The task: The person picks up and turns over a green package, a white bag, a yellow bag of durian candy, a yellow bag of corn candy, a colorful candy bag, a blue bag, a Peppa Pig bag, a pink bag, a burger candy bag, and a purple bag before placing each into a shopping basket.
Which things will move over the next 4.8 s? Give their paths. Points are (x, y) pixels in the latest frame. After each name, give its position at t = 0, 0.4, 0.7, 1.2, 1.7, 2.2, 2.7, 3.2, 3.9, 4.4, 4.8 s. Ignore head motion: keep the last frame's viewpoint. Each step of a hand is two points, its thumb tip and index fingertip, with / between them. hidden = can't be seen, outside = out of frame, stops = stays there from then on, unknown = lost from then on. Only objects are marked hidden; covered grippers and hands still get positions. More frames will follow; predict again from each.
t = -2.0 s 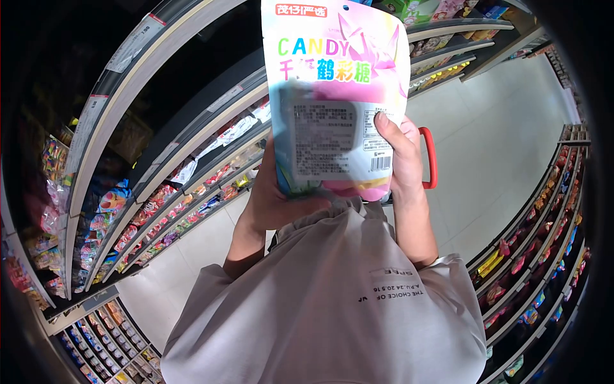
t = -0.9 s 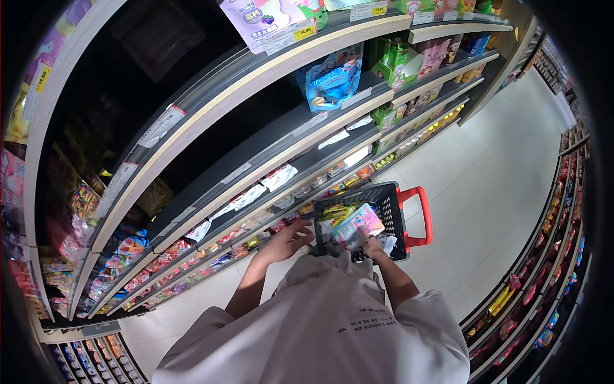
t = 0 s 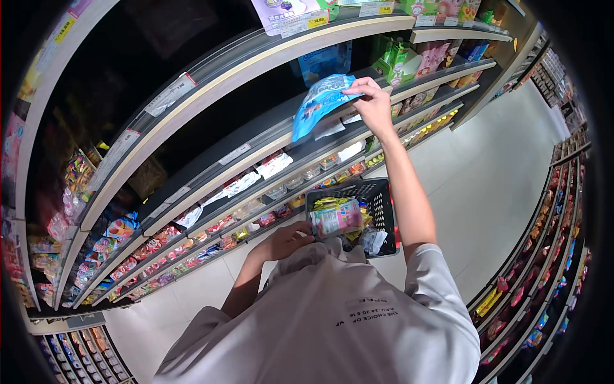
blue bag with cartoon cow: (321, 104) (406, 191) (400, 178) (372, 169) (368, 165) (369, 167) (369, 170) (371, 173) (374, 171) (365, 162) (355, 207)
left hand: (309, 239)/(310, 226) (332, 218)/(353, 210) (356, 237)/(363, 226) (342, 224)/(344, 213) (353, 232)/(346, 201) (352, 231)/(349, 210) (355, 235)/(353, 214) (364, 239)/(362, 225) (366, 237)/(366, 225) (358, 224)/(358, 214) (312, 207)/(312, 202)
right hand: (351, 98)/(349, 93) (413, 145)/(395, 149) (426, 161)/(398, 156) (399, 186)/(390, 175) (396, 184)/(389, 173) (395, 189)/(390, 178) (394, 193)/(390, 182) (395, 196)/(391, 185) (399, 194)/(392, 183) (388, 180)/(381, 173) (357, 211)/(358, 211)

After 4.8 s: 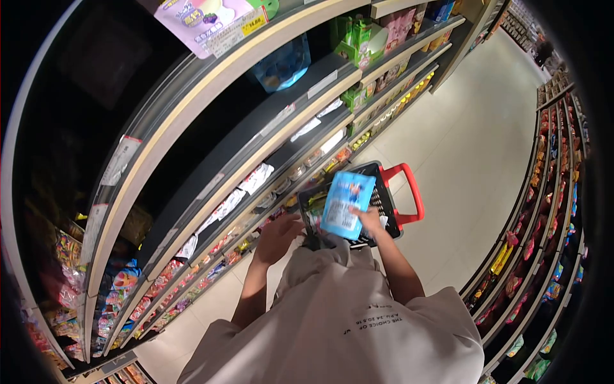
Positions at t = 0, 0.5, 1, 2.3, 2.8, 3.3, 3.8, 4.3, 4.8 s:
blue bag with cartoon cow: (347, 204) (337, 214) stops
purple Peppa Pig bag: (206, 19) (206, 19) (206, 19) (278, 215) (286, 225) (303, 231) (296, 239) (286, 248) (277, 256)
left hand: (300, 226)/(300, 219) (296, 226)/(295, 217) (273, 123)/(271, 98) (317, 230)/(308, 212) (334, 239)/(337, 224) (341, 257)/(359, 243) (321, 262)/(352, 255) (294, 268)/(335, 266) (275, 276)/(339, 263)
right hand: (350, 209)/(351, 208) (345, 226)/(343, 227) (364, 234)/(362, 232) (346, 242)/(321, 230) (334, 284)/(319, 266) unknown

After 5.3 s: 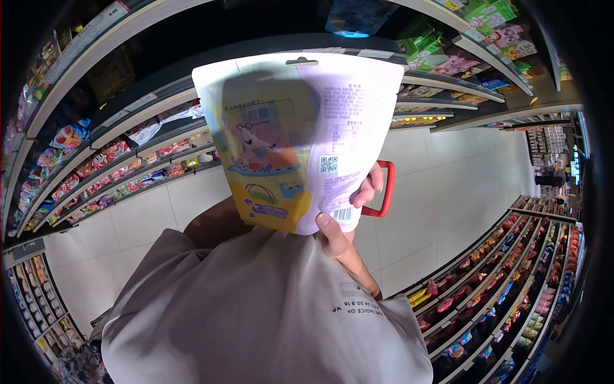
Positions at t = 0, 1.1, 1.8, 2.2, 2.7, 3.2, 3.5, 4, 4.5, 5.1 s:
purple Peppa Pig bag: (298, 144) (327, 135) (356, 140) (329, 175) (341, 155) hidden hidden hidden hidden hidden
cream and green Peppa Pig bag: outside outside outside outside outside outside outside outside outside (447, 98)
black shopping basket with red handle: (382, 189) (382, 189) (382, 189) (382, 189) (382, 189) (350, 136) (375, 149) (435, 177) (447, 202) (439, 206)
left hand: (286, 153)/(376, 181) (318, 118)/(318, 118) (286, 117)/(283, 120) (279, 152)/(275, 154) (280, 155)/(278, 149) (273, 153)/(273, 143) (315, 133)/(315, 126) (473, 11)/outside outside (475, 86)/(483, 113)
right hand: (318, 220)/(326, 176) (359, 172)/(336, 153) (347, 171)/(344, 169) (322, 192)/(322, 192) (331, 214)/(328, 212) (364, 213)/(372, 214) (381, 196)/(390, 193) (391, 197)/(400, 190) (403, 197)/(412, 190) (405, 196)/(413, 189)

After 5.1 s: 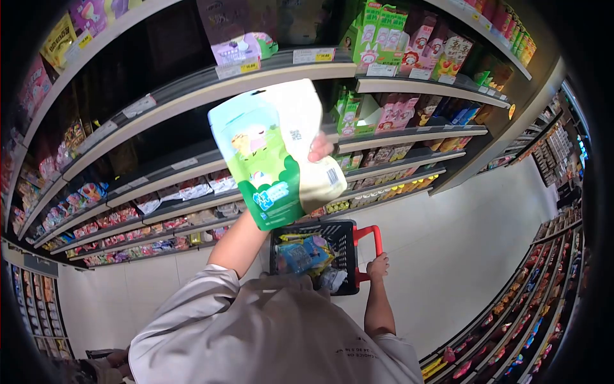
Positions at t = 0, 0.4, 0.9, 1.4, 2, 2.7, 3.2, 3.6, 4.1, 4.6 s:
cream and green Peppa Pig bag: (276, 154) (297, 200) (292, 209) (291, 207) (297, 204) (300, 206) (327, 252) stops
black shopping basket with red handle: (315, 257) (343, 282) (352, 285) (362, 270) (373, 253) (376, 256) (316, 260) (317, 260) (319, 258) (324, 257)
left hand: (293, 129)/(314, 149) (299, 173)/(323, 199) (290, 186)/(322, 210) (291, 193)/(329, 214) (301, 204)/(345, 217) (306, 195)/(352, 209) (312, 238)/(313, 243) (314, 260)/(311, 256) (228, 309)/(225, 317) (188, 252)/(195, 261)

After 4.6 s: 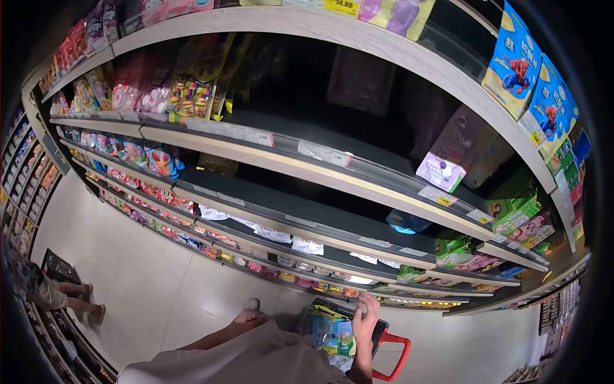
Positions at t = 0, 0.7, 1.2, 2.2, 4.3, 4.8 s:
pink and white bag: (361, 79) (361, 89) (351, 95) (347, 310) (382, 346) (349, 339)
left hand: (270, 318)/(271, 327) (218, 279)/(222, 280) (214, 275)/(216, 276) (372, 313)/(383, 327) (368, 337)/(362, 335) outside/(273, 371)
right hand: (363, 308)/(363, 301) (376, 84)/(386, 73) (371, 96)/(365, 98) unknown

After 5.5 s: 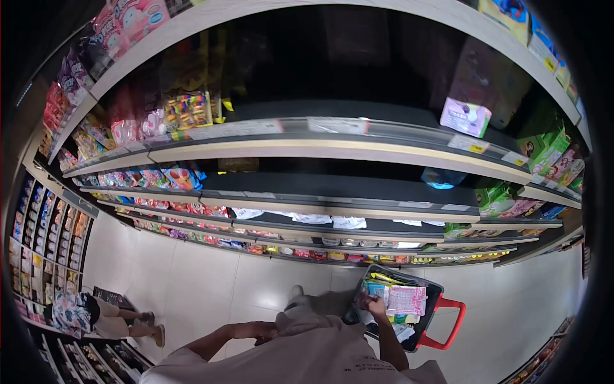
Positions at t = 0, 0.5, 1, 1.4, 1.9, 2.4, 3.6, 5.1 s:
yellow burger candy bag: (187, 94) (187, 94) (182, 90) (167, 127) (235, 224) (239, 233) (271, 254) hidden
black shopping basket with red handle: (398, 306) (398, 306) (398, 306) (398, 306) (398, 306) (398, 306) (398, 306) (385, 299)
left hand: (276, 336)/(280, 331) (243, 276)/(243, 276) (223, 267)/(223, 266) (223, 226)/(225, 224) (219, 230)/(224, 212) (239, 221)/(269, 225) (267, 243)/(284, 243) (298, 280)/(298, 269)
right hand: (366, 298)/(365, 298) (204, 151)/(199, 137) (181, 115)/(201, 100) (169, 158)/(181, 146) (243, 257)/(250, 247) (223, 268)/(236, 247) (273, 280)/(279, 261) (353, 284)/(350, 281)

